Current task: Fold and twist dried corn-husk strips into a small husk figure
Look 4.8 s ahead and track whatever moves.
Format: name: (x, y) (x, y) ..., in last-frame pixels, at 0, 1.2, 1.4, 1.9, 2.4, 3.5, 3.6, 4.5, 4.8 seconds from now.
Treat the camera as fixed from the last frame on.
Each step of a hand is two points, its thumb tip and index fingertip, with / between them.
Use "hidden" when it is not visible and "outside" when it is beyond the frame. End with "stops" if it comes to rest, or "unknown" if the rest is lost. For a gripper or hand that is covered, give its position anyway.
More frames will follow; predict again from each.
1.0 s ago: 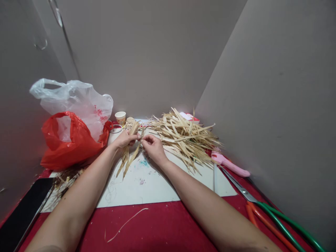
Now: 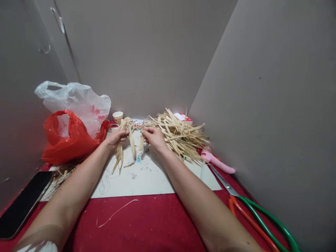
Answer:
wide dried corn husk: (123, 136) (124, 140) (124, 141) (124, 139) (119, 140) (127, 142) (127, 142) (129, 144) (128, 145)
thin corn-husk strip: (142, 141) (136, 149) (136, 150) (137, 148) (221, 88) hidden hidden hidden hidden
left hand: (130, 133)/(127, 133) (135, 139)/(132, 137) (136, 141)/(133, 139) (135, 138)/(133, 136) (125, 129)/(123, 129) (130, 128)/(136, 129) (131, 129)/(136, 129) (130, 132)/(127, 133) (132, 133)/(128, 133)
right hand: (140, 131)/(142, 134) (135, 139)/(136, 141) (135, 139)/(137, 142) (142, 138)/(142, 140) (205, 102)/(203, 105) (145, 129)/(146, 131) (134, 133)/(137, 137) (136, 131)/(139, 134) (131, 135)/(134, 136)

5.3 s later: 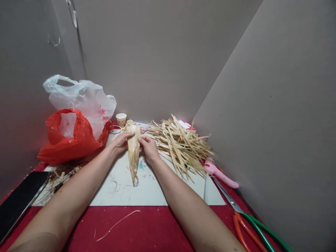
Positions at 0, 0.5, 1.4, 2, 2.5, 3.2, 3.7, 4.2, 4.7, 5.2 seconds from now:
wide dried corn husk: (133, 148) (134, 144) (131, 147) (134, 146) (134, 147) (133, 147) (123, 140) (133, 143) (134, 145) (134, 146)
pair of corn-husk strips: hidden hidden hidden hidden hidden hidden (165, 124) (147, 137) (148, 138) (158, 133)
left hand: (136, 135)/(136, 134) (136, 135)/(135, 134) (137, 137)/(135, 136) (135, 137)/(138, 132) (138, 139)/(139, 135) (140, 140)/(138, 136) (127, 131)/(126, 127) (139, 137)/(137, 133) (141, 141)/(141, 135) (142, 142)/(139, 140)
right hand: (138, 139)/(140, 140) (142, 137)/(143, 138) (137, 140)/(137, 141) (141, 137)/(142, 139) (139, 138)/(140, 140) (142, 142)/(142, 143) (163, 122)/(167, 127) (139, 138)/(142, 141) (140, 142)/(144, 144) (141, 142)/(145, 145)

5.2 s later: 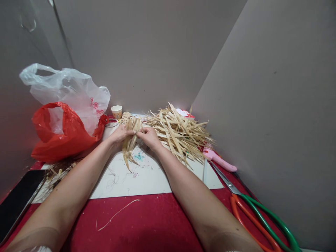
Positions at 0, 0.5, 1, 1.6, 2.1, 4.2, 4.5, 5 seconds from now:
wide dried corn husk: (130, 139) (125, 132) (128, 134) (127, 134) (125, 133) (124, 133) (127, 135) (127, 134)
pair of corn-husk strips: (154, 124) (164, 118) (144, 120) (152, 120) (198, 97) hidden hidden hidden
left hand: (138, 134)/(134, 132) (132, 126)/(130, 124) (136, 126)/(134, 124) (135, 129)/(133, 126) (131, 127)/(129, 126) (133, 128)/(132, 126) (138, 132)/(135, 129) (138, 132)/(135, 131)
right hand: (137, 134)/(141, 137) (159, 121)/(160, 123) (138, 124)/(143, 126) (146, 119)/(150, 121) (194, 105)/(197, 108) (183, 114)/(179, 109) (139, 127)/(139, 130) (138, 131)/(140, 133)

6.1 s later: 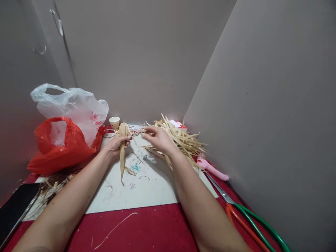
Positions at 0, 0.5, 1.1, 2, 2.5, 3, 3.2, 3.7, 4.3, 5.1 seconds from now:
wide dried corn husk: (123, 144) (124, 146) (129, 150) (124, 145) (132, 148) (132, 147) (133, 148) (132, 146) (132, 149) (125, 146)
left hand: (133, 138)/(130, 136) (126, 131)/(133, 134) (134, 136)/(137, 139) (130, 135)/(128, 134) (132, 143)/(132, 139) (131, 142)/(130, 138) (135, 141)/(132, 137) (130, 140)/(130, 136) (134, 143)/(132, 142) (128, 137)/(126, 134)
right hand: (142, 136)/(143, 132) (176, 131)/(178, 129) (133, 142)/(134, 146) (148, 130)/(151, 135) (134, 140)/(135, 142) (135, 140)/(136, 142) (134, 140)/(136, 142) (136, 140)/(138, 142) (135, 141)/(138, 146) (170, 122)/(173, 127)

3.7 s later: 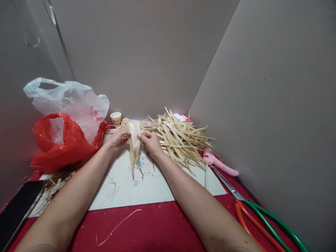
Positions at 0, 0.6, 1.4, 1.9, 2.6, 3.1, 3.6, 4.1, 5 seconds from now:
wide dried corn husk: (134, 142) (134, 145) (127, 142) (136, 144) (138, 145) (122, 129) (132, 137) (134, 138) (117, 124)
small bunch of corn-husk strips: hidden hidden (177, 117) (150, 140) (148, 135) (165, 123) (148, 137) (148, 139) (179, 123)
left hand: (132, 136)/(132, 132) (136, 139)/(135, 138) (129, 133)/(128, 130) (136, 140)/(136, 136) (139, 139)/(135, 139) (124, 128)/(122, 129) (135, 131)/(133, 130) (138, 135)/(135, 136) (122, 124)/(120, 123)
right hand: (138, 135)/(140, 138) (137, 137)/(141, 142) (174, 115)/(178, 120) (137, 136)/(143, 139) (145, 136)/(147, 137) (162, 117)/(168, 121) (137, 130)/(140, 134) (137, 135)/(141, 137) (174, 119)/(175, 123)

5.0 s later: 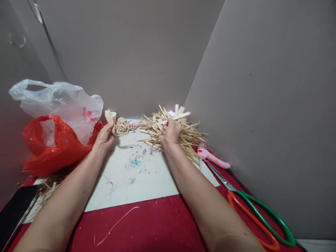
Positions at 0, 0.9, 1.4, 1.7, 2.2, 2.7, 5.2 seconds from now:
wide dried corn husk: (111, 125) (126, 134) (131, 137) (131, 132) (121, 131) hidden hidden
small bunch of corn-husk strips: (172, 120) (143, 133) (143, 137) (146, 134) (166, 119) (139, 126) hidden
left hand: (116, 124)/(115, 124) (130, 131)/(126, 130) (133, 135)/(131, 135) (131, 131)/(130, 130) (122, 128)/(119, 129) (130, 132)/(128, 131) unknown
right hand: (167, 117)/(168, 120) (133, 129)/(135, 132) (133, 135)/(136, 139) (141, 132)/(141, 132) (159, 118)/(161, 119) (137, 130)/(136, 130) unknown

